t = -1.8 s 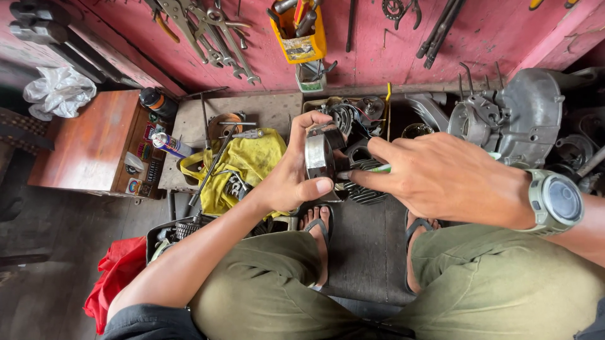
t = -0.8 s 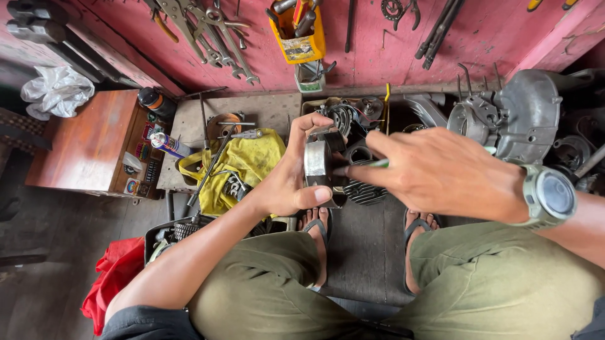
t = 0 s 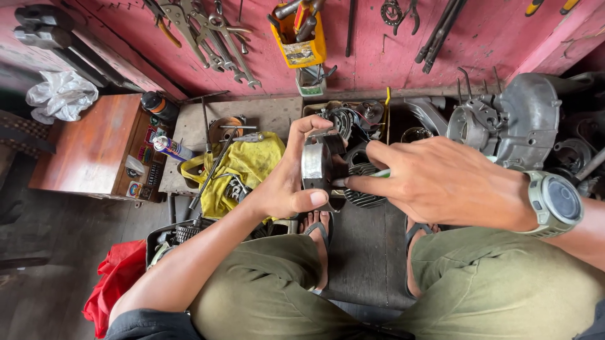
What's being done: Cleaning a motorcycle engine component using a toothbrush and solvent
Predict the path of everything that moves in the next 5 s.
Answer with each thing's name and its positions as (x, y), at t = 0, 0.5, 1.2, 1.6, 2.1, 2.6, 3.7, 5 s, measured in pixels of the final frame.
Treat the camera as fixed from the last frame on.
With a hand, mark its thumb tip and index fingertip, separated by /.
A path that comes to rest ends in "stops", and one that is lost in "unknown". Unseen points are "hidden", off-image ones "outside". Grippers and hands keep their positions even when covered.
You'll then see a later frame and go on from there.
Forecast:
green and white toothbrush: (382, 174) (382, 166) (381, 172) (383, 170) (381, 170) (381, 165) (383, 163) (387, 151)
right hand: (395, 181)/(362, 183) (395, 179)/(343, 170) (383, 187)/(349, 180) (389, 180)/(343, 176) (385, 182)/(342, 179) (388, 176)/(342, 172) (390, 170)/(345, 171) (395, 160)/(345, 153)

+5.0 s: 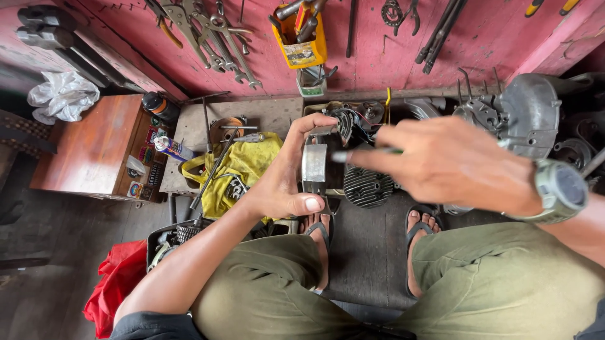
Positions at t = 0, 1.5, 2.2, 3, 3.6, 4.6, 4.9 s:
green and white toothbrush: (388, 151) (386, 163) (385, 168) (385, 161) (384, 165) (384, 163) (383, 169)
left hand: (319, 201)/(334, 122) (317, 219)/(337, 125) (321, 223)/(341, 129) (328, 198)/(335, 115) (326, 204)/(333, 114) (323, 205)/(336, 115) (323, 210)/(336, 116)
right hand: (396, 159)/(346, 153) (389, 177)/(348, 174) (389, 179)/(348, 180) (388, 176)/(345, 170) (387, 182)/(346, 177) stops

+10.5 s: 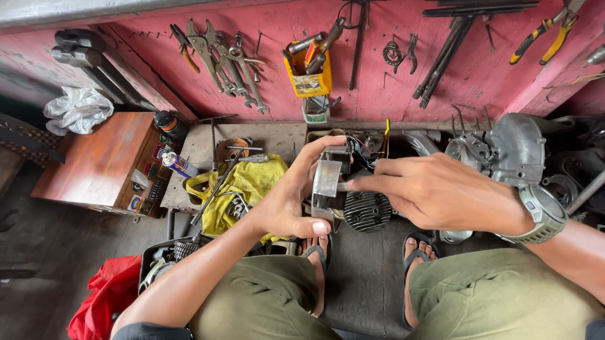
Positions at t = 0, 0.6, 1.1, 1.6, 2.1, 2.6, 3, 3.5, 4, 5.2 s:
green and white toothbrush: (387, 178) (387, 180) (386, 183) (384, 195) (385, 196) (386, 191) (387, 197) stops
right hand: (392, 192)/(347, 185) (389, 194)/(344, 188) (383, 192)/(343, 188) (388, 205)/(345, 200) (387, 206)/(345, 200) (384, 196)/(346, 191) (382, 204)/(345, 199) (383, 201)/(347, 194) stops

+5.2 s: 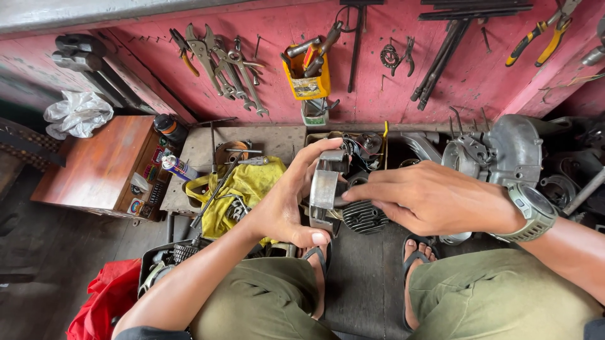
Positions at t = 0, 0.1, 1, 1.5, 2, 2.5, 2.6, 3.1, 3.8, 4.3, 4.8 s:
green and white toothbrush: (387, 200) (387, 195) (386, 195) (386, 196) (385, 200) (384, 195) (383, 203) (387, 187) (385, 175) (386, 166) (384, 176)
left hand: (325, 237)/(337, 143) (325, 237)/(338, 142) (323, 237)/(336, 143) (324, 238)/(337, 142) (323, 238)/(336, 141) (322, 236)/(335, 142) (319, 238)/(333, 141) (322, 235)/(336, 142) (319, 222)/(334, 140) (317, 217)/(337, 144) (320, 215)/(336, 145)
right hand: (376, 203)/(343, 199) (378, 197)/(346, 192) (378, 199)/(346, 193) (378, 199)/(345, 192) (378, 205)/(343, 197) (378, 195)/(344, 190) (381, 206)/(344, 200) (391, 189)/(349, 182) (383, 181)/(357, 173) (384, 175)/(360, 165) (384, 186)/(357, 176)

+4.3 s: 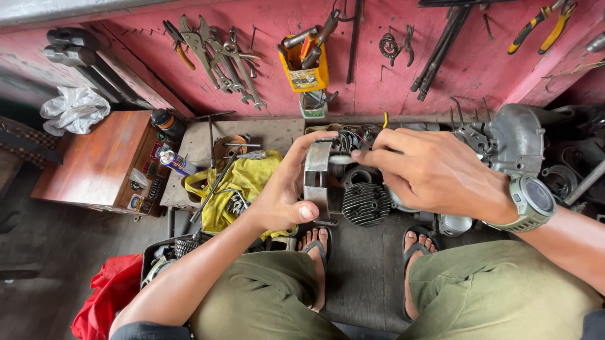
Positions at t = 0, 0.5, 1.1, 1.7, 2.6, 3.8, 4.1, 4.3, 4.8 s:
left hand: (312, 211)/(333, 136) (315, 209)/(332, 136) (313, 203)/(330, 138) (315, 204)/(334, 139) (313, 200)/(332, 139) (312, 197)/(330, 140) stops

